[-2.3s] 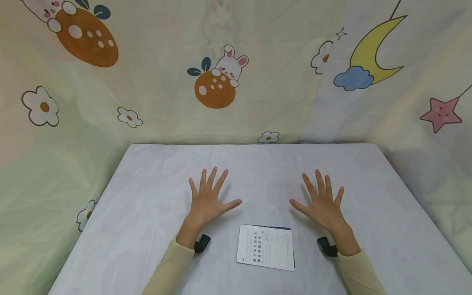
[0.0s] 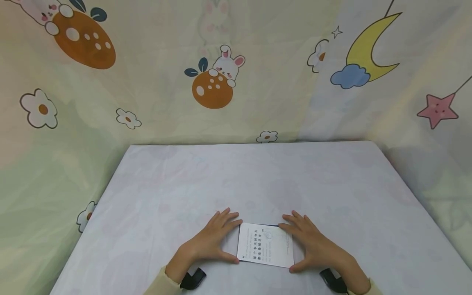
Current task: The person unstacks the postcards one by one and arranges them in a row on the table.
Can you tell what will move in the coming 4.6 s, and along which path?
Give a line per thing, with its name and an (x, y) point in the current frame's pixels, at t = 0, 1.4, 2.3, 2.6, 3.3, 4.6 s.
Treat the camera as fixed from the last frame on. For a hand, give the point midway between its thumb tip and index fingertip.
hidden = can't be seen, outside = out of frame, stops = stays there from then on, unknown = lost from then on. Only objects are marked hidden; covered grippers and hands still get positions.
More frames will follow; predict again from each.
white postcard: (265, 245) (265, 240) (263, 231) (261, 225) (252, 210) (217, 193)
right hand: (284, 250) (282, 244) (285, 226) (285, 220) (276, 212) (241, 195)

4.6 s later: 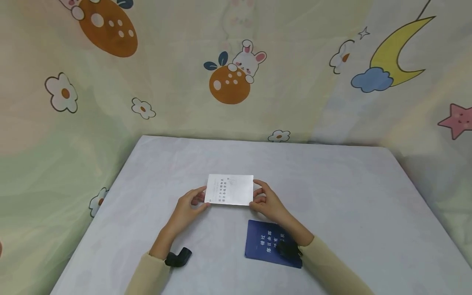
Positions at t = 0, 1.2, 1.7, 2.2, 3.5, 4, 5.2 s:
white postcard: (229, 189) (201, 182) (190, 181) (181, 181) stops
left hand: (209, 198) (180, 190) (169, 190) (159, 190) (159, 191) (161, 186) (195, 188)
right hand: (254, 193) (223, 185) (212, 184) (203, 183) (203, 190) (209, 194) (231, 191)

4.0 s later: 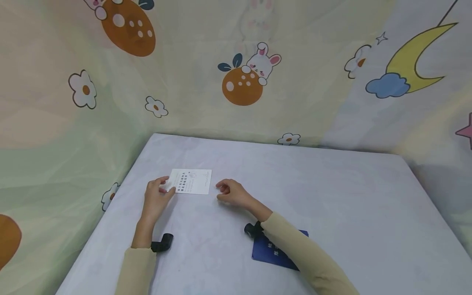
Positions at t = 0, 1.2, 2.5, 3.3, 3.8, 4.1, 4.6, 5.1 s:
blue postcard with four short text lines: (281, 249) (281, 249) (281, 249) (281, 249) (282, 246) (282, 246) (283, 243) (280, 229)
left hand: (171, 184) (205, 187) (249, 226) (259, 244) (259, 243) (260, 243) (261, 239) (256, 225)
right hand: (218, 194) (241, 192) (302, 225) (300, 252) (298, 252) (298, 252) (301, 247) (307, 225)

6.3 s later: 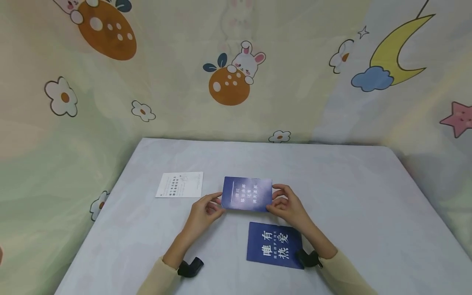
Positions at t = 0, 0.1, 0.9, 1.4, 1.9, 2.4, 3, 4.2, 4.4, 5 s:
blue postcard with four short text lines: (247, 193) (244, 191) (225, 183) stops
left hand: (224, 204) (222, 202) (205, 194) (203, 196) (202, 195) (203, 197) (219, 203) (248, 232) (252, 238) (256, 245)
right hand: (272, 199) (269, 197) (247, 187) (244, 188) (244, 188) (245, 188) (251, 192) (296, 225) (296, 234) (292, 253)

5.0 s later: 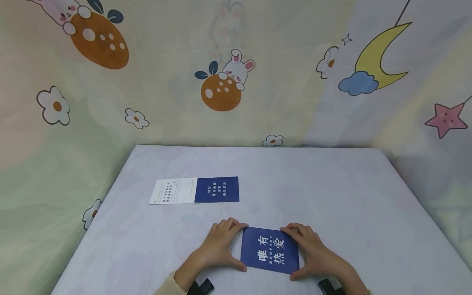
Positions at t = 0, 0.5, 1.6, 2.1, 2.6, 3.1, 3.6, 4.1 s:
blue postcard with four large characters: (270, 250) (269, 249) (269, 220) (266, 207) (264, 197) (263, 190) stops
left hand: (249, 249) (250, 247) (247, 224) (246, 212) (245, 204) stops
right hand: (284, 255) (284, 253) (291, 218) (289, 204) (284, 198) (282, 194) stops

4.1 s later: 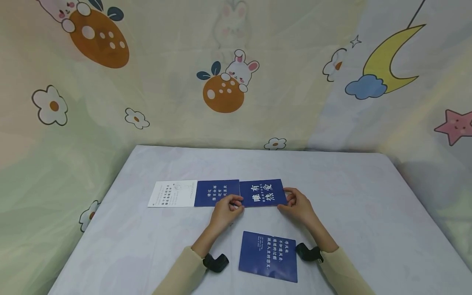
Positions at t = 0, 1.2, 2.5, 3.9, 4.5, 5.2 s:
left hand: (245, 205) (248, 212) (247, 252) (248, 254) (251, 250) (259, 248)
right hand: (284, 199) (289, 206) (285, 253) (285, 262) (285, 260) (285, 269)

